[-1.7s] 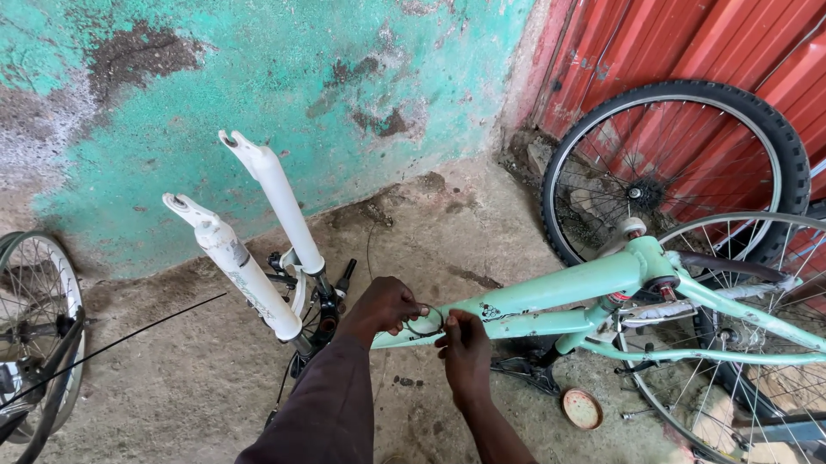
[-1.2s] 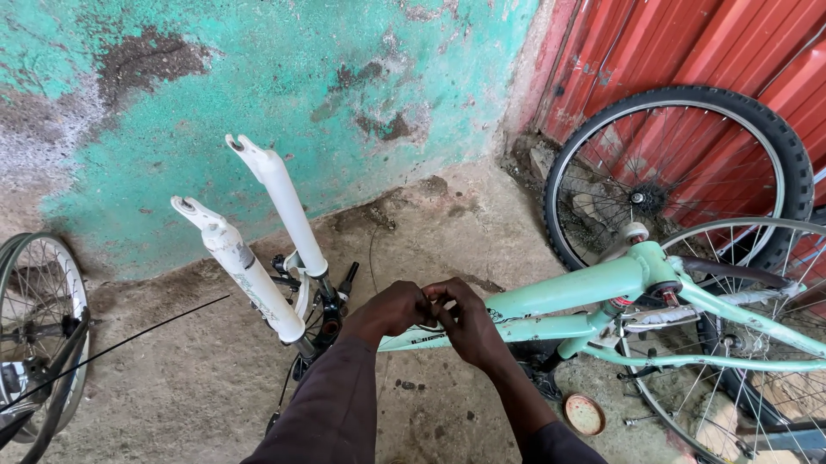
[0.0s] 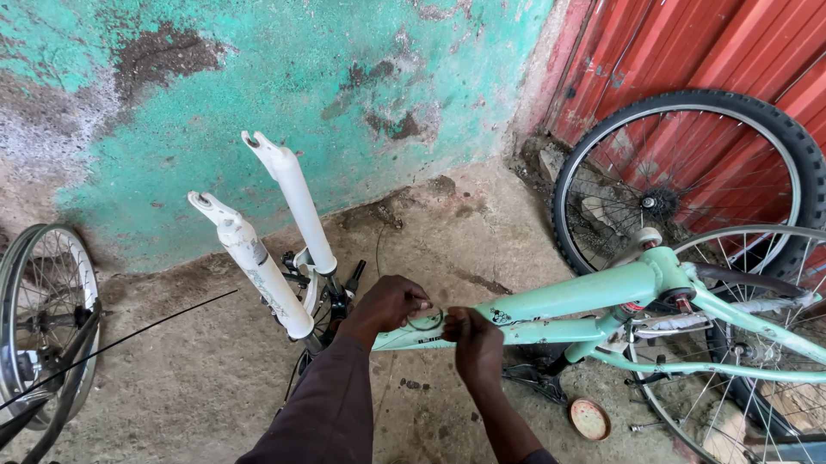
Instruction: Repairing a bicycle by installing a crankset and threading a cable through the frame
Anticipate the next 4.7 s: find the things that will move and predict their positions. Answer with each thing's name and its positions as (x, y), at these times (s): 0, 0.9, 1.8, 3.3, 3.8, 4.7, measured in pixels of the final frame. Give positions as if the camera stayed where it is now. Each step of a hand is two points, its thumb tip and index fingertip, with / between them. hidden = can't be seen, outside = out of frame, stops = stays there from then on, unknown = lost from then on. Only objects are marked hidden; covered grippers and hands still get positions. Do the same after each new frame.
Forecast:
thin coiled metal cable: (426, 317) (423, 318) (396, 327) (411, 299) (412, 302) (408, 326)
left hand: (425, 306)/(424, 312) (423, 298)/(428, 297) (390, 309)/(396, 305) (405, 281)/(403, 277) (409, 312)/(413, 318) (408, 310)/(404, 314)
right hand: (458, 309)/(446, 313) (443, 303)/(438, 305) (410, 350)/(405, 345) (427, 322)/(424, 316) (428, 305)/(424, 306) (419, 319)/(436, 341)

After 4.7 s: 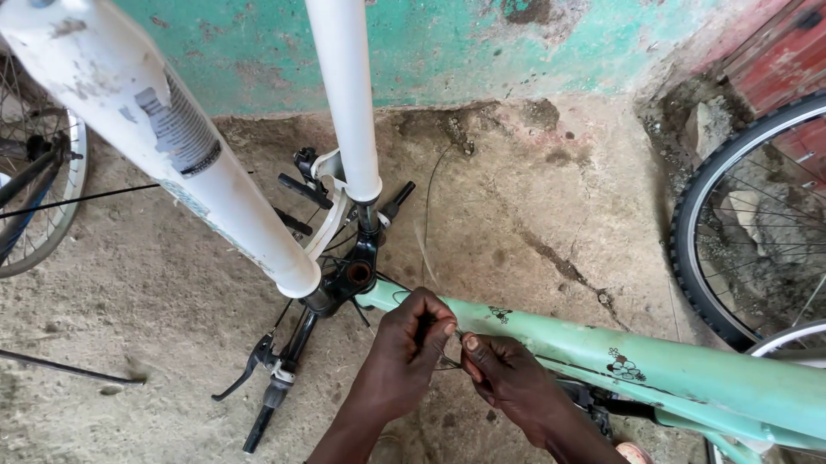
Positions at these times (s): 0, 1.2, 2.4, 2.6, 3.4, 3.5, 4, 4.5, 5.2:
thin coiled metal cable: (447, 345) (445, 367) (450, 365) (446, 377) (441, 352) (435, 350) (410, 335) (431, 350) (437, 327)
left hand: (455, 326)/(447, 333) (445, 325)/(427, 340) (469, 337)/(460, 336) (471, 339)/(463, 348) (446, 330)/(440, 342) (447, 337)/(437, 347) (423, 292)/(419, 323) (460, 326)/(449, 329) (443, 273)/(449, 285)
right hand: (466, 335)/(480, 379) (477, 363)/(468, 375) (466, 422)/(458, 418) (454, 395)/(440, 401) (459, 369)/(456, 342) (446, 362)/(440, 346) (465, 337)/(458, 337) (439, 381)/(428, 359) (456, 387)/(419, 403)

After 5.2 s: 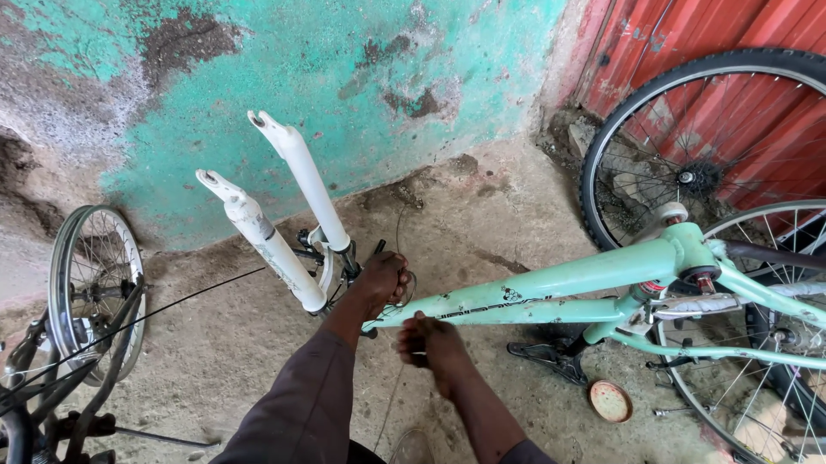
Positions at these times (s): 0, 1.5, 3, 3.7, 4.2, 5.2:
thin coiled metal cable: (404, 289) (419, 304) (432, 306) (427, 296) (420, 303) (422, 310)
left hand: (400, 261)/(405, 266) (416, 272)/(425, 282) (429, 313)/(428, 302) (410, 296)/(413, 298) (408, 299)/(409, 298) (402, 311)/(413, 310)
right hand: (424, 314)/(405, 329) (424, 314)/(435, 311) (425, 288)/(424, 290) (442, 333)/(441, 335) (460, 332)/(442, 329) (435, 336)/(427, 337)

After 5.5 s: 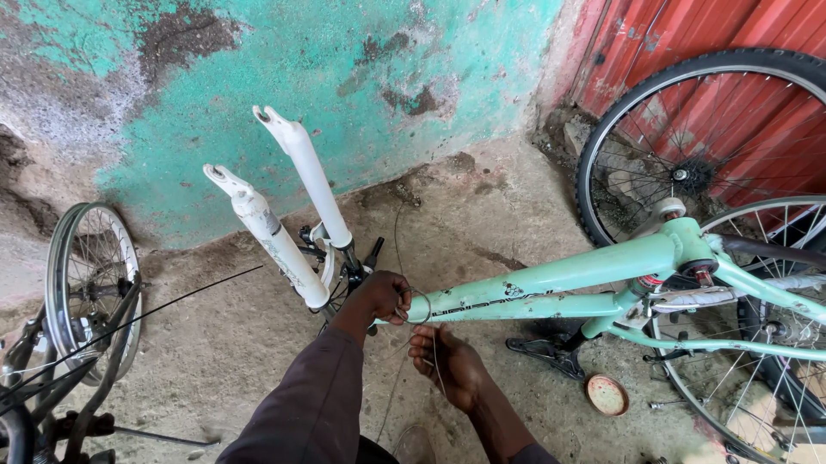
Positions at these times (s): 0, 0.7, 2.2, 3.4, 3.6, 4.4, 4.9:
thin coiled metal cable: (416, 307) (419, 311) (421, 309) (411, 321) (411, 324) (433, 311) (429, 321)
left hand: (391, 314)/(406, 306) (402, 313)/(407, 313) (401, 312)/(412, 306) (421, 315)/(433, 311) (425, 307)/(430, 307) (429, 295)/(432, 293) (429, 303)/(432, 301)
right hand: (447, 320)/(419, 331) (439, 321)/(435, 325) (434, 339)/(430, 332) (441, 301)/(440, 295) (443, 297)/(441, 299) (453, 311)/(444, 317) (444, 303)/(444, 305)

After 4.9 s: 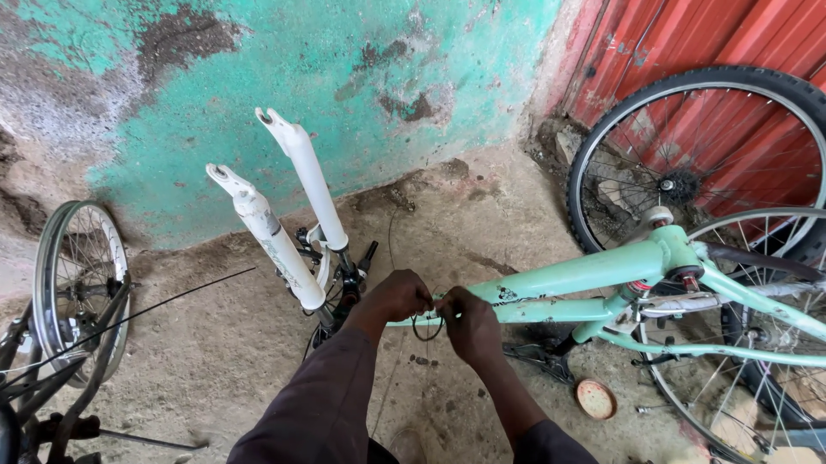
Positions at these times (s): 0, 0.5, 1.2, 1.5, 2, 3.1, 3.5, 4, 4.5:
thin coiled metal cable: (427, 324) (434, 309) (440, 306) (441, 312) (428, 306) (424, 299) (430, 298) (425, 294) (426, 301)
left hand: (427, 305)/(429, 304) (435, 294)/(433, 298) (439, 298)/(442, 297) (441, 307)/(447, 303) (430, 290)/(436, 288) (425, 286)/(430, 285) (432, 290)/(438, 289) (424, 278)/(429, 278) (423, 278)/(426, 293)
right hand: (443, 306)/(442, 308) (537, 272)/(532, 275) (441, 272)/(443, 267) (443, 277)/(442, 279) (444, 292)/(436, 299) (451, 280)/(444, 280) (452, 276)/(451, 286) (437, 282)/(439, 285) (443, 287)/(437, 294)

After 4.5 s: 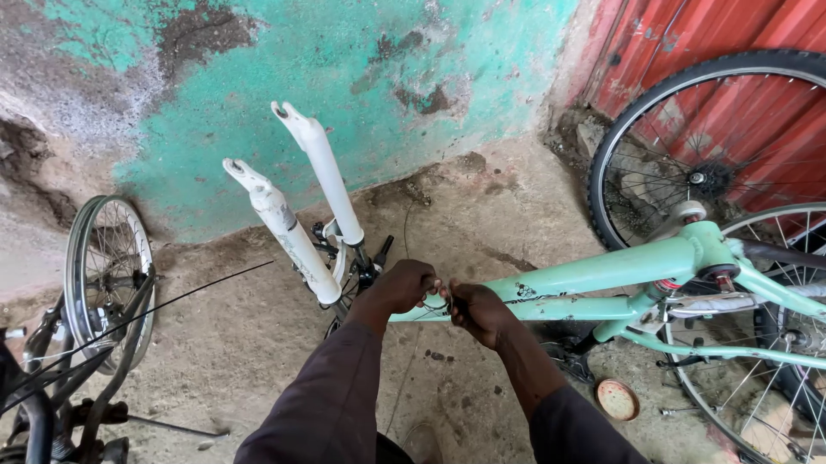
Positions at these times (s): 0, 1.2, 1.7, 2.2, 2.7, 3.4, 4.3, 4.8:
thin coiled metal cable: (436, 298) (412, 302) (411, 304) (415, 303) (418, 300) (436, 275) (444, 284) (424, 286)
left hand: (433, 275)/(436, 289) (402, 293)/(408, 295) (416, 285)/(418, 287) (417, 289)/(419, 290) (420, 289)/(425, 288) (422, 290)/(424, 292) (425, 310)/(425, 302) (418, 286)/(419, 293)
right hand: (453, 284)/(447, 290) (496, 390)/(485, 413) (491, 398)/(487, 405) (436, 321)/(434, 321) (426, 319)/(435, 317) (429, 320)/(428, 313) (453, 309)/(446, 309) (419, 346)/(410, 372)

